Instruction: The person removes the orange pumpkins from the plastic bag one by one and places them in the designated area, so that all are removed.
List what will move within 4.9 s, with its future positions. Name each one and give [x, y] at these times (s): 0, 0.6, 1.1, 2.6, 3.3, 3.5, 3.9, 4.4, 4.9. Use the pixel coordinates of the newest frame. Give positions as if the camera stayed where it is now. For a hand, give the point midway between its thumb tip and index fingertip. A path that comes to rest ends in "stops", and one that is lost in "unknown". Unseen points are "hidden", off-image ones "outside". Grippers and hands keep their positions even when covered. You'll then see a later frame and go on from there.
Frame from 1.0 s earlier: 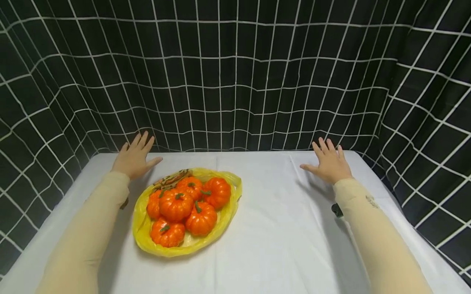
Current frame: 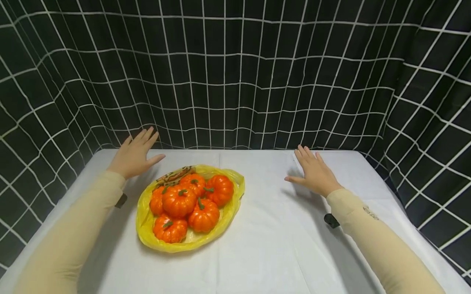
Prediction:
left hand: [178, 146] [173, 147] [175, 151] [170, 169] [169, 176] [169, 177] [167, 177] [169, 180] [168, 181]

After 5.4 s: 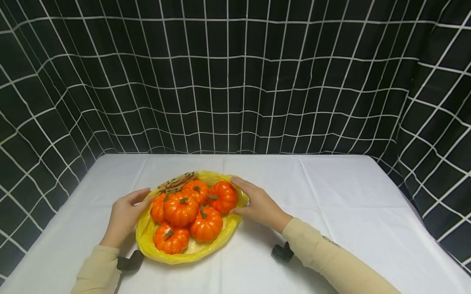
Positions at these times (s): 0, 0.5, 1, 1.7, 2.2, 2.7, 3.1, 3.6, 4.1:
small orange pumpkin: [223, 198] [223, 198] [223, 197] [225, 196] [229, 193] [239, 191] [253, 187] [267, 186] [275, 187]
right hand: [241, 191] [235, 192] [233, 191] [235, 190] [239, 187] [250, 186] [263, 183] [277, 182] [285, 181]

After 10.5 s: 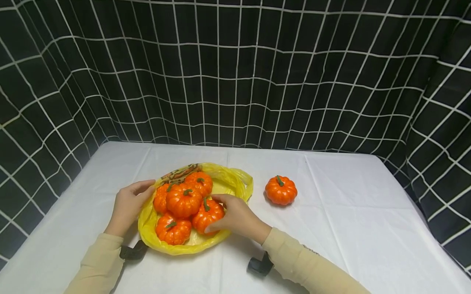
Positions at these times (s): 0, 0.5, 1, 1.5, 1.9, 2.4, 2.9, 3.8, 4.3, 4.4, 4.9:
small orange pumpkin: [208, 216] [211, 215] [217, 208] [222, 205] [225, 204] [229, 203] [234, 202] [247, 203] [262, 203] [266, 203] [283, 203]
right hand: [221, 205] [224, 206] [228, 200] [234, 196] [236, 195] [240, 195] [246, 195] [258, 196] [272, 195] [275, 194] [291, 195]

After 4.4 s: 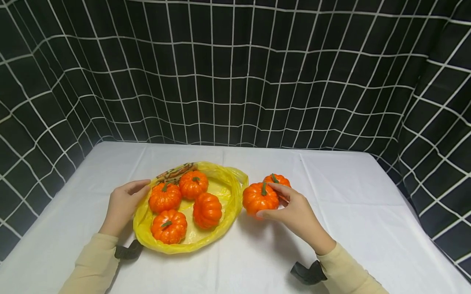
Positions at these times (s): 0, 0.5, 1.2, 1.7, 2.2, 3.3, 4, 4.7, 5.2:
small orange pumpkin: [261, 201] [278, 201] [300, 199] [309, 197] [314, 195] [312, 189] stops
right hand: [270, 192] [285, 193] [306, 190] [315, 189] [320, 187] [318, 182] [318, 181] [319, 181] [327, 175]

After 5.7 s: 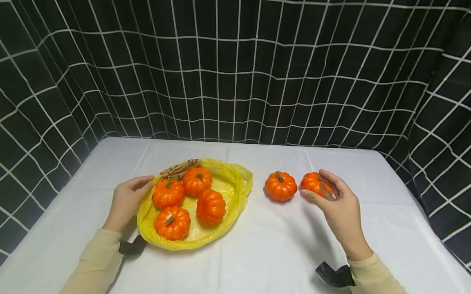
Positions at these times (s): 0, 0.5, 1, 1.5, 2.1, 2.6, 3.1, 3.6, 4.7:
small orange pumpkin: [197, 181] [197, 181] [197, 181] [197, 181] [197, 181] [197, 181] [198, 182] [197, 182] [206, 171]
right hand: [314, 177] [278, 183] [252, 179] [232, 174] [217, 175] [214, 176] [213, 175] [211, 178] [222, 166]

